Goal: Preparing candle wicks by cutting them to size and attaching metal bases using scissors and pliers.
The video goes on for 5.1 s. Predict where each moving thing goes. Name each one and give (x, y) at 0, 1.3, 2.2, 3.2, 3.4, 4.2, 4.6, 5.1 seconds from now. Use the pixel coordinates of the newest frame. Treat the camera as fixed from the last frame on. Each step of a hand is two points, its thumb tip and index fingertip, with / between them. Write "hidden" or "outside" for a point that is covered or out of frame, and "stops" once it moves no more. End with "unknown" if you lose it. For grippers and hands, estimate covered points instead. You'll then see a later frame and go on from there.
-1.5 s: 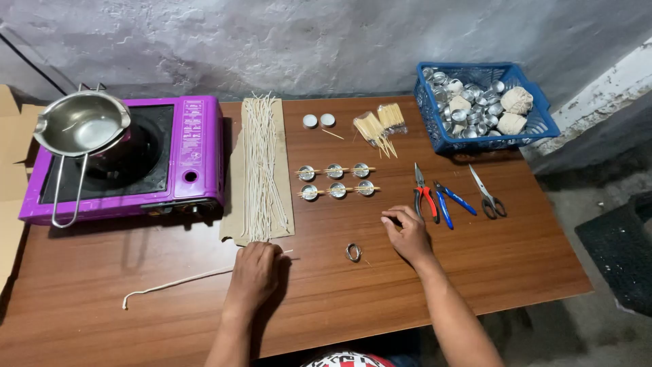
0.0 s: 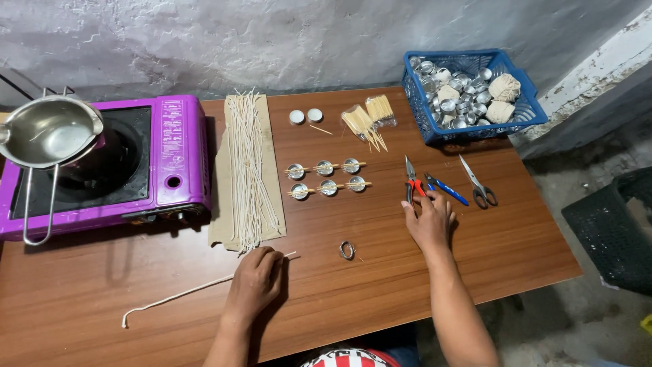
black-handled scissors: (478, 186) (478, 185) (463, 205) (327, 290) (316, 292) (303, 293) (295, 290) (292, 285)
long white wick string: (204, 285) (204, 285) (204, 285) (204, 285) (204, 285) (201, 294) (200, 298) (201, 300)
right hand: (404, 205)/(414, 201) (478, 196)/(493, 184) (458, 225)/(455, 207) (335, 313)/(326, 295) (326, 307)/(319, 297) (306, 305)/(306, 296) (297, 302)/(298, 294) (294, 298)/(295, 289)

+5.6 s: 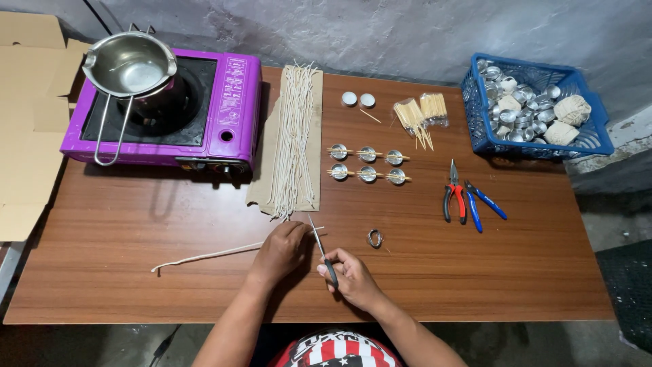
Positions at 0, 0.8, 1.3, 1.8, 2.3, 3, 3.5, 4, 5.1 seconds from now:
black-handled scissors: (324, 257) (325, 253) (330, 253) (426, 216) (530, 201) (531, 208) (532, 206) (535, 211) (535, 211)
long white wick string: (235, 251) (236, 252) (225, 244) (215, 243) stops
left hand: (302, 238)/(309, 234) (305, 239)/(309, 239) (307, 232)/(302, 234) (293, 239)/(298, 238) (315, 242)/(314, 240) (322, 246)/(319, 243) (325, 244)/(322, 241) (323, 240)/(324, 236) (314, 233)/(313, 229)
right hand: (319, 269)/(323, 266) (320, 264)/(325, 264) (327, 267)/(327, 265) (419, 237)/(426, 214) (531, 221)/(538, 209) (531, 224)/(532, 217) (535, 226)/(533, 217) (519, 206)/(522, 200) (419, 135)/(423, 130)

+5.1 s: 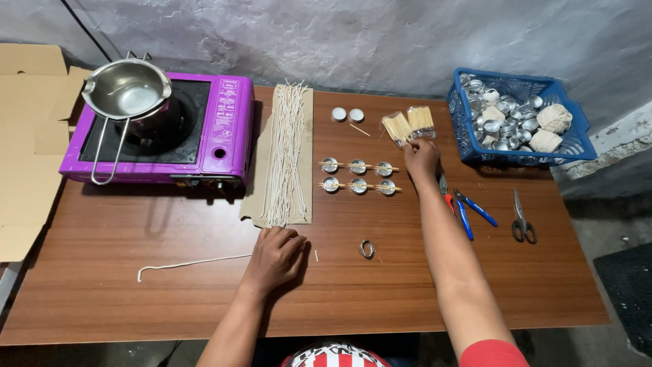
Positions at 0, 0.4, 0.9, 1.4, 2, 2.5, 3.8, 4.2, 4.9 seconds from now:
small bunch of wooden toothpicks: hidden hidden hidden (415, 153) (424, 162) (369, 205) (336, 230) (335, 230) (331, 226)
left hand: (305, 245)/(304, 242) (303, 244)/(304, 241) (303, 245)/(302, 240) (303, 244)/(302, 241) (301, 244)/(301, 240) (334, 233)/(335, 224) (333, 228)/(330, 220) (333, 230)/(329, 219) (325, 224)/(316, 209)
right hand: (407, 147)/(411, 143) (409, 147)/(410, 145) (407, 151)/(407, 153) (419, 156)/(417, 149) (431, 168)/(428, 162) (374, 215)/(373, 205) (345, 239)/(342, 228) stops

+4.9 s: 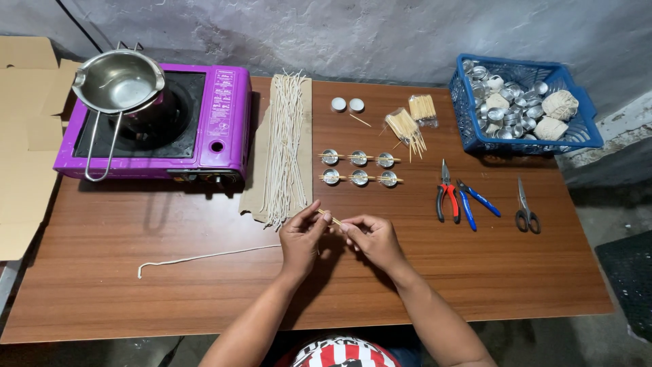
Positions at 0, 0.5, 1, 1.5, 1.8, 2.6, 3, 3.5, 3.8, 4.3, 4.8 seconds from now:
small bunch of wooden toothpicks: (332, 218) (334, 219) (340, 222) (340, 228) (340, 226) (337, 227) (343, 231) (347, 232) stops
small coil of metal wire: hidden hidden hidden hidden hidden (371, 232) (354, 251) (358, 258) (356, 259) (353, 258) (361, 247)
left hand: (326, 216)/(317, 201) (329, 218)/(319, 202) (331, 219)/(331, 212) (332, 228)/(336, 227) (333, 227)/(334, 226) (331, 228)/(333, 225) (339, 233)/(340, 230) (342, 234)/(343, 232) (342, 235)/(344, 233) (344, 236)/(345, 235) (340, 236)/(343, 238)
right hand: (343, 229)/(340, 221) (342, 226)/(341, 220) (348, 229)/(346, 224) (349, 228)/(344, 227) (350, 227)/(345, 226) (371, 249)/(367, 243) (353, 247)/(348, 245) (347, 245)/(346, 238) (346, 245)/(345, 238) (345, 245)/(345, 238) (356, 232)/(355, 225)

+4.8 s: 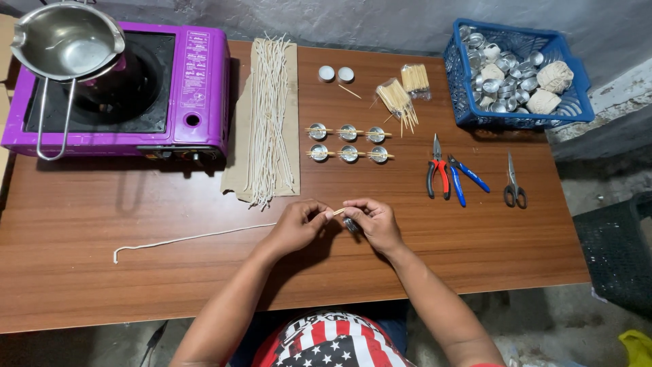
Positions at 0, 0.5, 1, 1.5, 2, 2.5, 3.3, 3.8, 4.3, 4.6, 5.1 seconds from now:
small bunch of wooden toothpicks: (338, 212) (335, 214) (335, 213) (334, 210) (333, 208) (335, 210) (335, 216) (335, 218) (340, 231) (339, 231) (329, 212)
small coil of metal wire: (350, 225) (351, 228) (349, 229) (348, 227) (339, 235) (338, 236) (340, 243) (341, 238) hidden hidden hidden
left hand: (329, 215)/(331, 217) (326, 211)/(332, 213) (329, 217)/(330, 216) (326, 213)/(328, 211) (328, 212)/(331, 209) (330, 214)/(333, 211) (329, 220)/(328, 219) (330, 225)/(327, 225) (333, 240)/(335, 240) (333, 237)/(330, 238) (325, 215)/(325, 218)
right hand: (345, 210)/(344, 202) (344, 208)/(343, 207) (342, 210)/(341, 207) (344, 209)/(343, 206) (333, 218)/(332, 213) (333, 218)/(330, 214) (334, 223)/(332, 219) (333, 230)/(330, 224) (342, 223)/(338, 223) (340, 225)/(346, 225) (332, 221)/(329, 216)

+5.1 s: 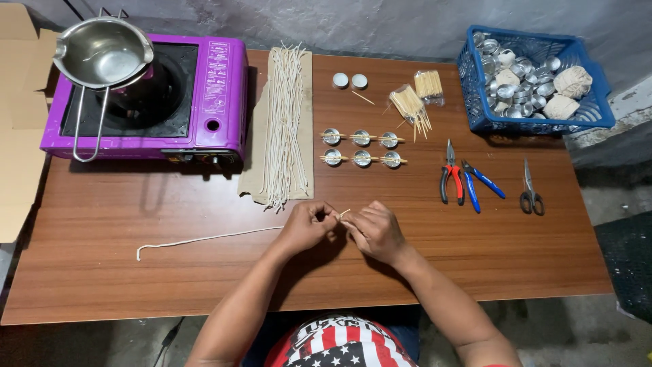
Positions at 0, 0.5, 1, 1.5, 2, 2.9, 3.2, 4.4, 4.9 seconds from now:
small bunch of wooden toothpicks: (341, 215) (343, 212) (347, 217) (352, 234) (346, 232) (345, 212) (346, 213) (344, 219) (347, 211)
left hand: (337, 218)/(338, 222) (339, 216)/(342, 215) (342, 223)/(344, 222) (347, 240)/(350, 237) (346, 237)/(347, 237) (341, 216)/(344, 215) stops
right hand: (344, 225)/(341, 219) (350, 220)/(346, 221) (347, 224)/(345, 223) (351, 228)/(349, 230) (348, 238)/(352, 226) (350, 216)/(346, 218) (348, 220)/(344, 220) (346, 222)/(351, 222) (352, 218)/(348, 215)

